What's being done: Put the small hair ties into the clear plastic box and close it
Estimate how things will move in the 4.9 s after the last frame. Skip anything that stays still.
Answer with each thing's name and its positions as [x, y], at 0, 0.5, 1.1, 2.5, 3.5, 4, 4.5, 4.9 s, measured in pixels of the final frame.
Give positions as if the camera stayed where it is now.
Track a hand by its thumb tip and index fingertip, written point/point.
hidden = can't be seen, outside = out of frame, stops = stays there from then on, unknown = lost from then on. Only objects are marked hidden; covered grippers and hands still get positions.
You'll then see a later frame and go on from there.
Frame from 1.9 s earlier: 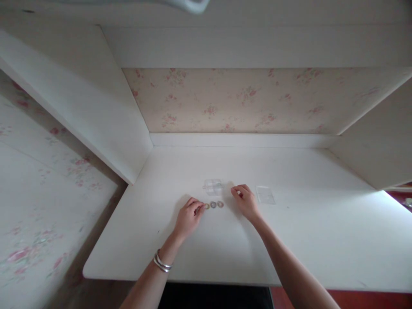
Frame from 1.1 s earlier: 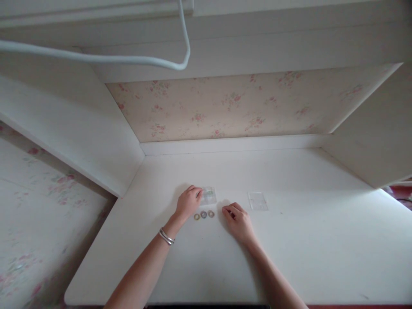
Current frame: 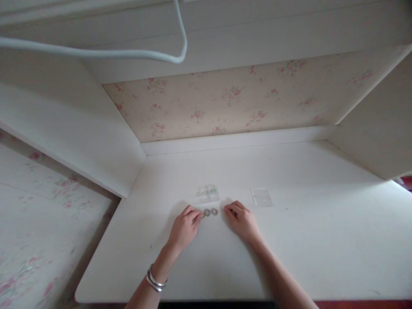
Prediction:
small yellow hair tie: [202, 215] [203, 216] [203, 216] [203, 216] [203, 216] [202, 208] [200, 201] [202, 196]
left hand: [201, 215]/[205, 215] [204, 191]/[206, 191] [202, 220]/[205, 218] [201, 217]/[204, 219] [203, 191]/[204, 192] [203, 219]/[205, 221] [199, 202]/[201, 204] [203, 189]/[204, 191]

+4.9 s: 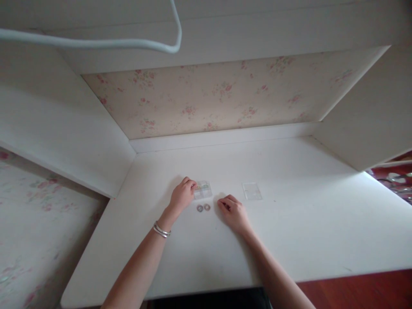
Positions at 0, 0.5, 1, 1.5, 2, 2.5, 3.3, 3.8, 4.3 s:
left hand: [195, 185]/[196, 187] [200, 210]/[201, 210] [200, 212]/[203, 212] [196, 194]/[198, 194] [191, 209]/[195, 207] [193, 215]/[197, 214] stops
right hand: [221, 202]/[217, 204] [220, 203]/[216, 204] [220, 203]/[216, 205] [220, 203]/[217, 205] [210, 214]/[207, 214] [201, 219]/[199, 220] [195, 196]/[194, 199] [211, 206]/[210, 209] [214, 208]/[211, 210]

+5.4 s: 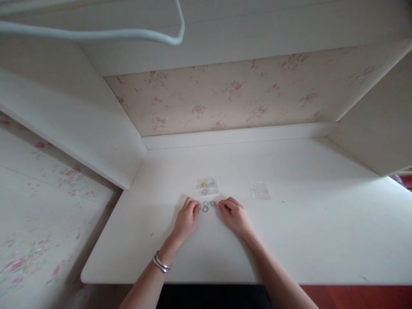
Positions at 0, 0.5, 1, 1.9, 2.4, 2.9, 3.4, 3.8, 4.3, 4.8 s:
small blue-gray hair tie: [205, 209] [205, 209] [205, 209] [205, 209] [205, 211] [201, 204] [203, 192] stops
left hand: [199, 206]/[201, 207] [202, 188]/[203, 189] [189, 199]/[192, 199] [190, 209]/[193, 212] [199, 217]/[202, 216] [196, 206]/[198, 208] [199, 193]/[201, 192] [193, 205]/[197, 207] [195, 207]/[198, 209] [211, 209]/[215, 205]
right hand: [222, 204]/[218, 206] [222, 203]/[218, 205] [212, 211]/[210, 210] [202, 190]/[201, 191] [207, 209]/[205, 207] [210, 214]/[211, 219] [215, 221]/[215, 225] [207, 201]/[206, 204] [214, 192]/[212, 192] [222, 203]/[219, 203]

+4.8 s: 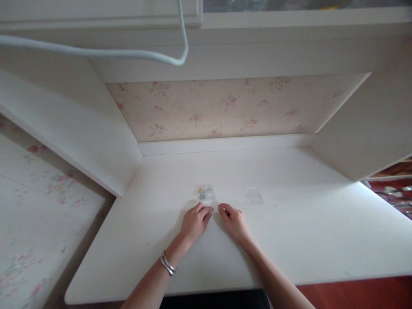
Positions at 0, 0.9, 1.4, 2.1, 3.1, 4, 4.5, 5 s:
small pink hair tie: hidden hidden [212, 210] hidden [212, 212] [214, 196] [211, 194] [211, 195]
left hand: [210, 214]/[214, 210] [211, 195]/[214, 193] [209, 213]/[213, 210] [210, 216]/[212, 215] [212, 195]/[213, 197] [208, 215]/[212, 215] stops
right hand: [221, 207]/[218, 208] [219, 214]/[212, 210] [219, 213]/[214, 213] [214, 195]/[211, 195] [219, 220]/[216, 222] [216, 198]/[212, 197] [213, 194]/[211, 195] [223, 204]/[220, 205]

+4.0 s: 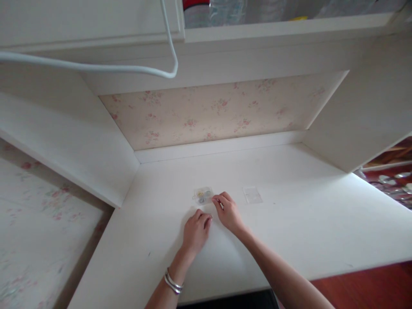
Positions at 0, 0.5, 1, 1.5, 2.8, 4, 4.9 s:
clear plastic compartment box: [205, 195] [205, 195] [205, 195] [205, 195] [205, 195] [204, 196] [213, 208]
clear plastic lid: [253, 195] [253, 195] [253, 195] [253, 195] [253, 195] [244, 190] [221, 202]
left hand: [209, 219]/[212, 219] [207, 218]/[209, 220] [210, 219]/[211, 220] [209, 202]/[209, 203] [195, 207]/[197, 207] [203, 205]/[198, 189] [215, 219]/[210, 197]
right hand: [215, 200]/[212, 200] [212, 197]/[210, 198] [222, 206]/[220, 208] [214, 221]/[211, 222] [211, 195]/[209, 197] [255, 197]/[254, 196] [226, 192]/[224, 195]

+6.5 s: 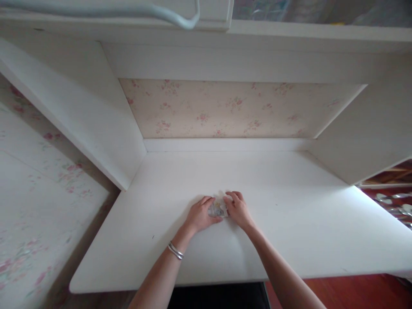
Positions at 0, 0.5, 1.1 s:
clear plastic compartment box: [218, 208] [238, 204] hidden
clear plastic lid: [218, 206] [239, 202] hidden
left hand: [221, 219]/[218, 199] [221, 221]/[217, 198] [217, 211]/[218, 207]
right hand: [227, 198]/[224, 193] [237, 209]/[235, 197] unknown

